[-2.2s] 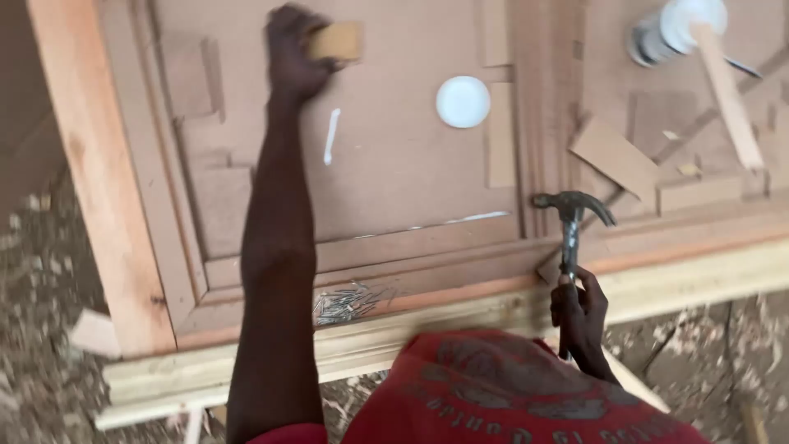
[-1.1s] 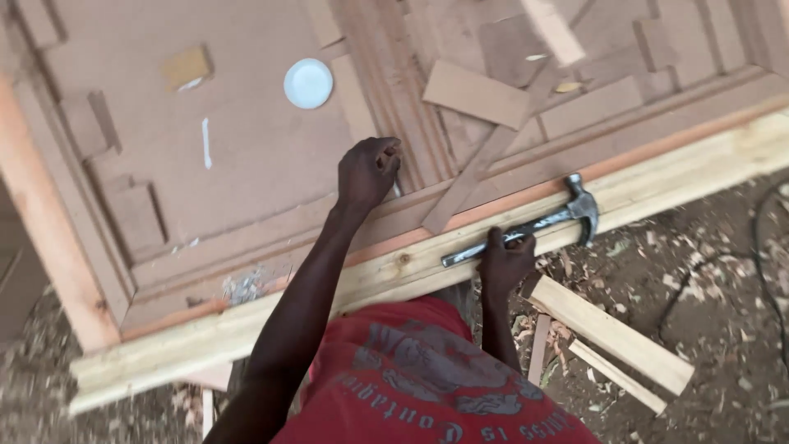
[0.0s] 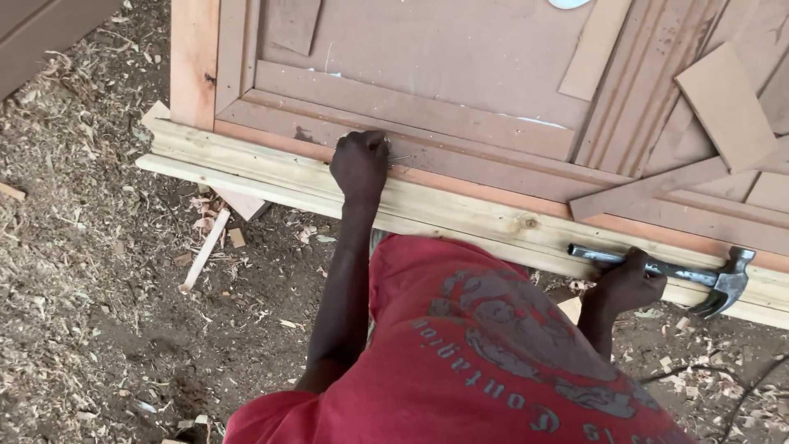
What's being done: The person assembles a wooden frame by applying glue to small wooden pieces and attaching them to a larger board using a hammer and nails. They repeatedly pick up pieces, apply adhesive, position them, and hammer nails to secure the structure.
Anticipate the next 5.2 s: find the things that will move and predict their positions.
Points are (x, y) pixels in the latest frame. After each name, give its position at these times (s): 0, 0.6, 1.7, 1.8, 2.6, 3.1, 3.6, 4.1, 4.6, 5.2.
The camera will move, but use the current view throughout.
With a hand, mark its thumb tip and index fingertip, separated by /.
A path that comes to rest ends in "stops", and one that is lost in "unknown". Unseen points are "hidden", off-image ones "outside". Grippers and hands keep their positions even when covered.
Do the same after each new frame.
claw hammer: (678, 271) (674, 268) (496, 67) (485, 66) outside outside outside outside outside outside
left hand: (377, 149)/(380, 156) (375, 122)/(378, 106) outside outside outside outside outside outside outside outside
right hand: (636, 256)/(639, 273) (642, 251)/(640, 267) (492, 100)/(491, 82) (483, 101)/(481, 85) outside outside outside outside outside outside

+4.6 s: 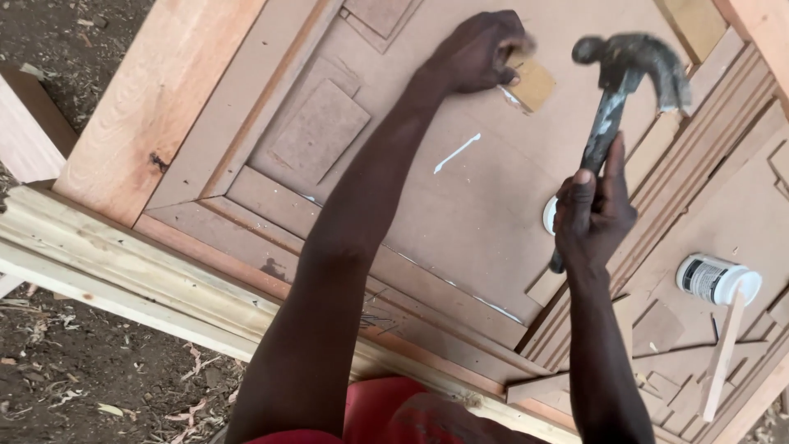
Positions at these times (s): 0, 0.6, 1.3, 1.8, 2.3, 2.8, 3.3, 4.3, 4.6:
claw hammer: (608, 117) (615, 88) (701, 150) (602, 98) (593, 107) (532, 139) (554, 149) (541, 168) (553, 138)
left hand: (517, 84)/(525, 52) (497, 90)/(520, 41) (496, 83)/(522, 42) (498, 50)/(517, 42) (500, 49)/(520, 45) (512, 53)/(516, 41) (500, 43)/(515, 38) (524, 49)/(532, 36) (520, 51)/(531, 32)
right hand: (585, 173)/(624, 138) (596, 146)/(632, 108) (641, 195)/(711, 162) (589, 149)/(617, 119) (582, 153)/(608, 123) (556, 171)/(559, 151) (569, 177)/(579, 152) (566, 185)/(567, 174) (577, 162)/(579, 138)

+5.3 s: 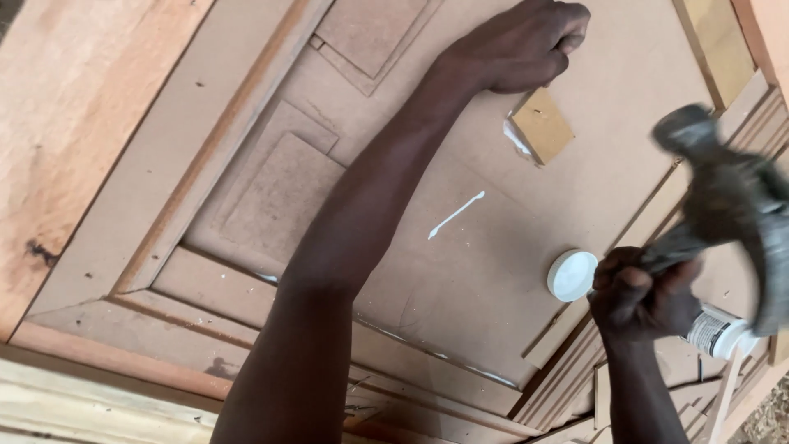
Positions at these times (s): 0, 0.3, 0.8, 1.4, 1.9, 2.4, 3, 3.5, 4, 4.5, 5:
claw hammer: (690, 234) (607, 178) (598, 178) (617, 198) (634, 175) (573, 198) (652, 199) (593, 185) (586, 181) (585, 173) (548, 251)
left hand: (543, 57)/(552, 49) (565, 55)/(567, 50) (559, 63)/(566, 54) (556, 63)/(564, 58) (560, 61)/(566, 56) (564, 61)/(572, 59) (559, 58)/(564, 58) (556, 58)/(568, 58) (550, 63)/(561, 62) (550, 62)/(565, 58) (563, 66)/(566, 59)
right hand: (639, 277)/(700, 243) (600, 221)/(621, 193) (590, 223)/(612, 196) (608, 224)/(624, 207) (631, 199)/(643, 183) (594, 233)/(607, 208) (621, 245)/(658, 212) (585, 227)/(603, 198) (579, 229)/(608, 198) (578, 221)/(605, 191) (570, 275)/(581, 264)

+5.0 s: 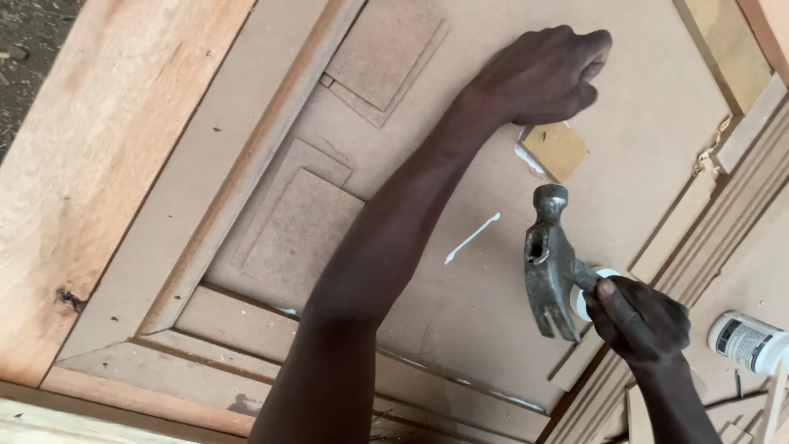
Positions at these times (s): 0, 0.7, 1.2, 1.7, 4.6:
claw hammer: (570, 271) (560, 213) (621, 237) (679, 213) (671, 218)
left hand: (573, 86)/(576, 80) (612, 74)/(584, 75) (623, 58)/(599, 57) (613, 58)/(585, 65) (590, 83)/(584, 66)
right hand: (594, 295)/(605, 284) (602, 264)/(615, 238) (634, 291)/(609, 288) outside (719, 345)/(707, 310)

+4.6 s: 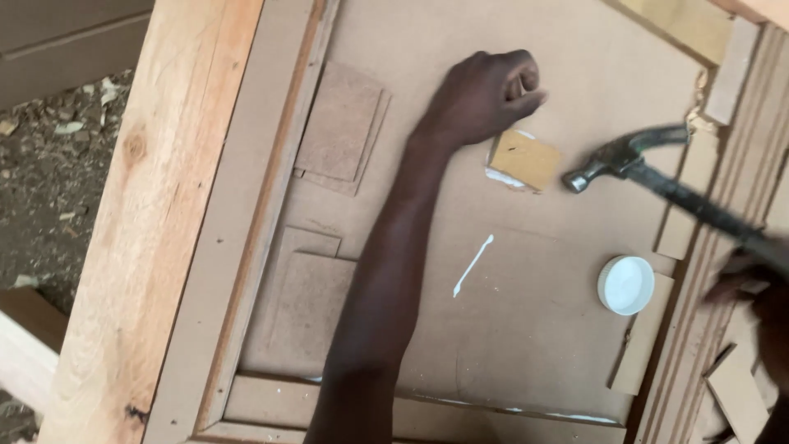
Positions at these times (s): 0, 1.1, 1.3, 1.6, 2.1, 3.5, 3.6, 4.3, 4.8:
claw hammer: (678, 194) (572, 206) (611, 198) (565, 206) (565, 188) (564, 205) (583, 195) (610, 202) (610, 202)
left hand: (537, 102)/(526, 90) (512, 131)/(520, 126) (510, 129)/(518, 125) (506, 126)/(519, 125) (508, 104)/(515, 95) (496, 61)/(483, 75) (494, 59)/(480, 74) (421, 11)/outside (400, 2)/outside
right hand: (777, 315)/(754, 279) (585, 268)/(609, 218) (612, 264)/(641, 215) (582, 264)/(589, 233) (575, 248)/(592, 207) (621, 250)/(627, 260) (592, 244)/(615, 205) (602, 148)/(607, 120) outside

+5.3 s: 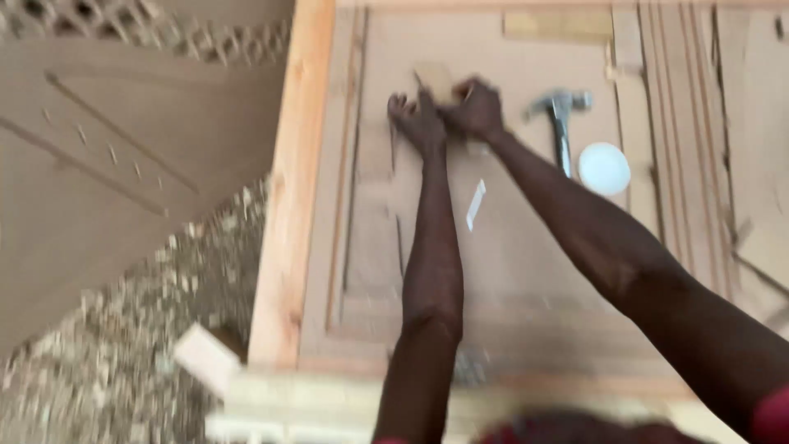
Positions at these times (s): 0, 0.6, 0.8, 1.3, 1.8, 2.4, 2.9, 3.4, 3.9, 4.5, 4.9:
rectangular brown wooden strip: (434, 84) (653, 318) (668, 324) (628, 313) (552, 305) (501, 305) (513, 309) (584, 330) (612, 315) (582, 295) (575, 287)
white glue jar: outside outside outside outside outside (719, 223) (611, 240) stops
long pale wooden glue spreader: hidden outside outside outside outside outside outside (718, 231) (621, 296) (605, 338) (583, 326)
left hand: (430, 81)/(406, 85) (628, 316)/(622, 306) (647, 321)/(637, 291) (613, 329)/(589, 281) (526, 318)/(527, 287) (472, 317)/(486, 297) (487, 321)/(499, 299) (549, 338)/(552, 314) (569, 307)/(590, 299) (543, 303)/(561, 296) (540, 293)/(548, 280)
right hand: (448, 99)/(457, 86) outside outside outside outside (702, 254)/(749, 223) (646, 359)/(646, 295) (701, 246)/(714, 238) (701, 336)/(700, 306) (670, 371)/(690, 383) (664, 355)/(681, 360)

